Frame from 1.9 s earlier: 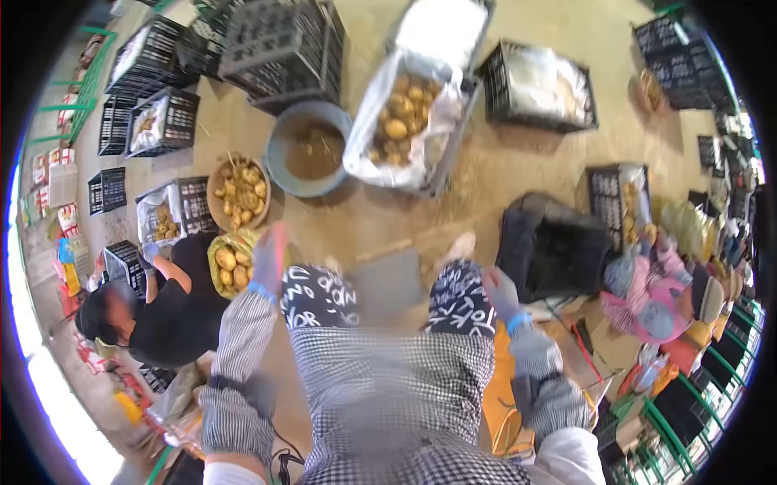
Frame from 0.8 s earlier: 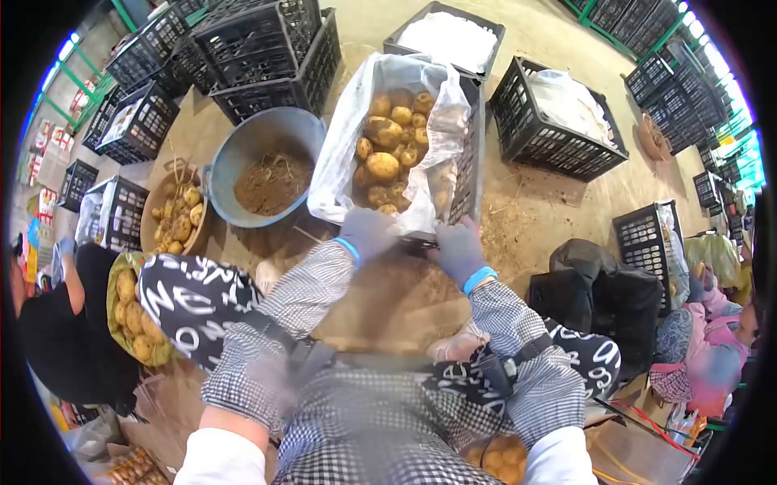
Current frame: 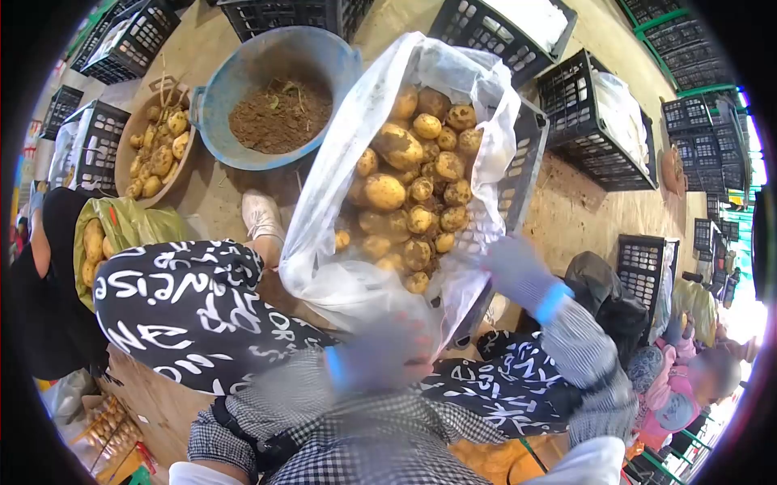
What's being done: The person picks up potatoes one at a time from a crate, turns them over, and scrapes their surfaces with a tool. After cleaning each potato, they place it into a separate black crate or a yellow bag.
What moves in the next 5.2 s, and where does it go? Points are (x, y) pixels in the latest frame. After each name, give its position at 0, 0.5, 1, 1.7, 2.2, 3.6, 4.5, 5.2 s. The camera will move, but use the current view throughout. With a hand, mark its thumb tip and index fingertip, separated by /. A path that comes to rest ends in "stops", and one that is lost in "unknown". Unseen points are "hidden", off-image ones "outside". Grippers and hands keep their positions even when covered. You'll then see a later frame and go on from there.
round yellow potato: hidden hidden (522, 247) (455, 279) (471, 300) (448, 265) (442, 271) (455, 270)
left hand: (429, 365)/(429, 348) (462, 226)/(458, 216) (477, 262)/(471, 208) (450, 297)/(436, 232) (430, 261)/(441, 237) (445, 272)/(444, 226) (447, 269)/(446, 242) (449, 305)/(447, 234)
right hand: (488, 276)/(484, 274) (536, 304)/(539, 286) (527, 306)/(529, 284) (468, 263)/(459, 242) (446, 309)/(464, 246) (471, 287)/(464, 231) (436, 291)/(453, 243) (466, 276)/(467, 235)

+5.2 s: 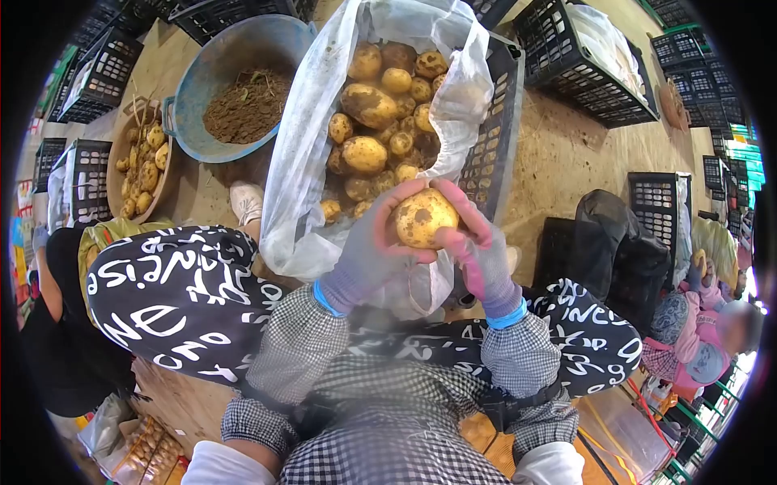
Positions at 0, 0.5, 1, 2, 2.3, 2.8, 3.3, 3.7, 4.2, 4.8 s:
round yellow potato: (425, 219) (428, 227) (425, 221) (423, 213) (437, 237) (549, 270) (611, 290) stops
large oval yellow potato: (364, 153) (364, 153) (364, 153) (364, 153) (364, 153) (365, 152) (450, 183) (444, 211) (417, 206) (399, 192)
left hand: (437, 263)/(423, 185) (435, 263)/(429, 198) (433, 252)/(430, 195) (432, 228)/(412, 176) (432, 217)/(443, 191) (372, 176)/(370, 141) (455, 226)/(438, 135) (437, 246)/(415, 168) (431, 225)/(410, 176) (391, 186)/(385, 168)
right hand: (450, 228)/(449, 184) (435, 224)/(440, 191) (436, 220)/(429, 182) (460, 211)/(442, 181) (452, 223)/(436, 198) (624, 247)/(633, 252) (505, 198)/(482, 168) (480, 221)/(456, 192) (454, 194)/(428, 184) (432, 192)/(428, 171)

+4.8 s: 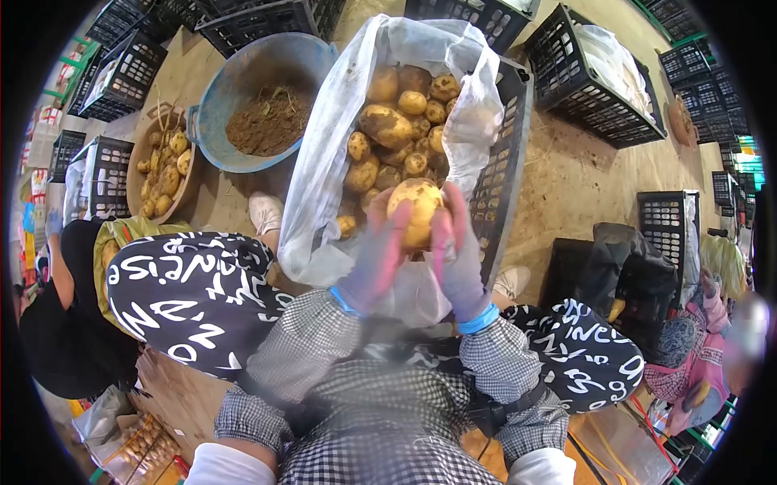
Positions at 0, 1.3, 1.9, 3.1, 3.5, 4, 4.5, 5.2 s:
large oval yellow potato: (415, 212) (434, 212) (432, 220) (430, 223) (435, 223) (434, 229) (431, 219) (423, 217)
left hand: (409, 206)/(403, 189) (394, 189)/(411, 189) (429, 231)/(419, 193) (413, 213)/(418, 196) (413, 226)/(420, 195) (437, 262)/(424, 205) (430, 255)/(418, 197) (430, 252)/(410, 181)
right hand: (446, 213)/(443, 193) (458, 216)/(443, 191) (472, 209)/(448, 195) (437, 250)/(456, 191) (444, 256)/(462, 192) (432, 232)/(453, 201) (467, 214)/(454, 192) (443, 234)/(451, 183)

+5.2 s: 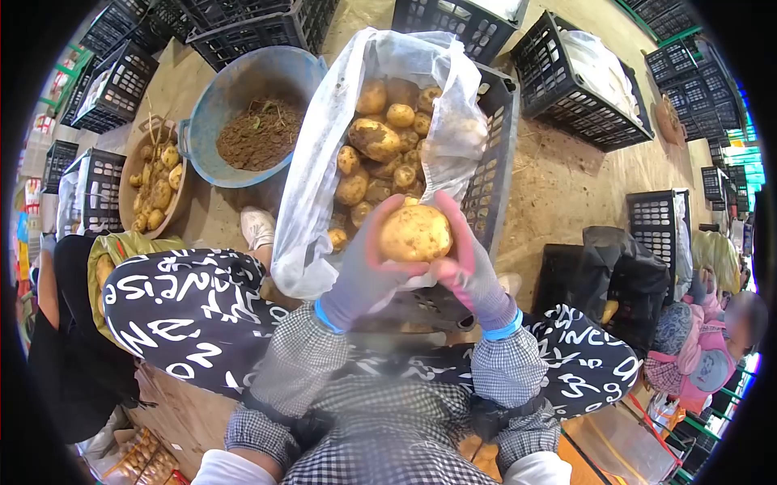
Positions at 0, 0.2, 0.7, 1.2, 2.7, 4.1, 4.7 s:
large oval yellow potato: (415, 234) (414, 237) (421, 246) (424, 251) (429, 264) (80, 260) hidden
left hand: (423, 267)/(402, 198) (418, 266)/(406, 205) (406, 255)/(422, 225) (413, 267)/(420, 219) (403, 226)/(440, 255) (68, 286)/(86, 231) (116, 229)/(110, 232)
right hand: (435, 250)/(442, 199) (428, 267)/(432, 201) (454, 234)/(433, 227) (458, 235)/(436, 228) (455, 244)/(434, 246) (407, 269)/(394, 234) (464, 247)/(449, 227)

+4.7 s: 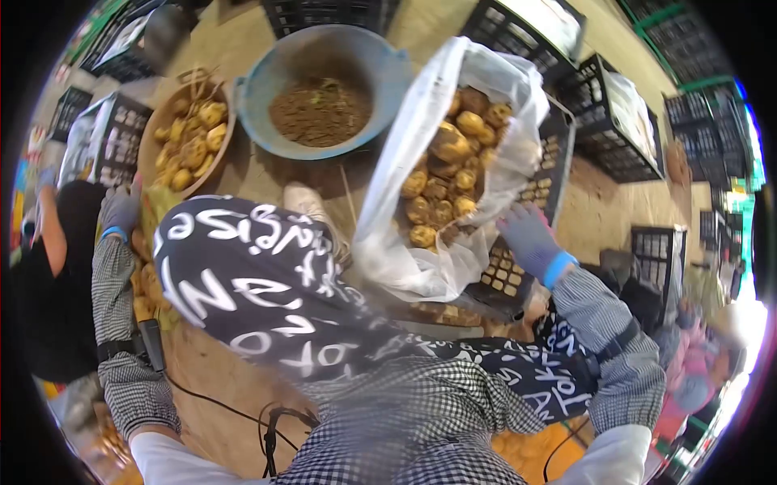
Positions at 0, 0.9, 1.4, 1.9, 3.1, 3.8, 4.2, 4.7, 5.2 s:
white plastic liner bag: (449, 170) (463, 173) (456, 185) (470, 181) (459, 171) stops
muddy yellow potato: hidden hidden hidden hidden (520, 223) (499, 244) (512, 227) (519, 237) (517, 253)
left hand: (135, 188)/(126, 191) (499, 232)/(487, 186) (509, 339)/(517, 327) (473, 252)/(476, 242) (506, 187)/(521, 200) (502, 211)/(504, 220) (516, 220)/(504, 200) (535, 262)/(515, 207) (523, 235)/(511, 220)
right hand: (511, 247)/(500, 227) (554, 244)/(548, 239) (539, 316)/(521, 301) (545, 319)/(539, 309) (530, 262)/(542, 225) (517, 236)/(514, 220) (516, 256)/(527, 212) (512, 264)/(535, 221) (506, 277)/(528, 227)

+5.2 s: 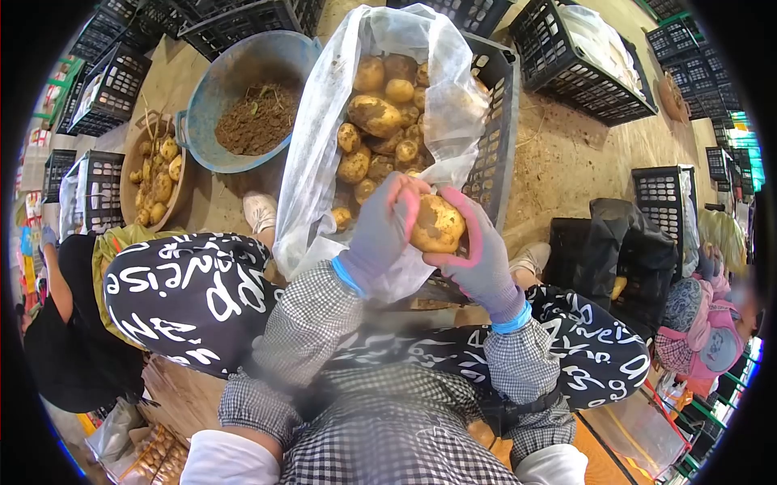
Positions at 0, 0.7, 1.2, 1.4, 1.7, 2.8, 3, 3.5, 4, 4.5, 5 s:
muddy yellow potato: (436, 224) (451, 211) (465, 213) (466, 218) (466, 232) (468, 211) (464, 220) (465, 220) (455, 225) (443, 207) (453, 221)
left hand: (430, 201)/(425, 186) (425, 198)/(433, 188) (454, 235)/(449, 197) (459, 237)/(453, 203) (450, 234)/(452, 212) (466, 252)/(452, 177) (464, 255)/(459, 185) (462, 255)/(461, 191) (459, 219)/(456, 191) (456, 232)/(450, 176) (457, 211)/(464, 193)
right hand: (428, 257)/(448, 190) (464, 206)/(456, 188) (467, 207)/(468, 186) (472, 206)/(472, 189) (476, 211)/(467, 203) (465, 217)/(481, 181) (476, 204)/(478, 182) (500, 189)/(482, 181) (482, 205)/(466, 196) (469, 234)/(464, 184) (450, 251)/(471, 194)

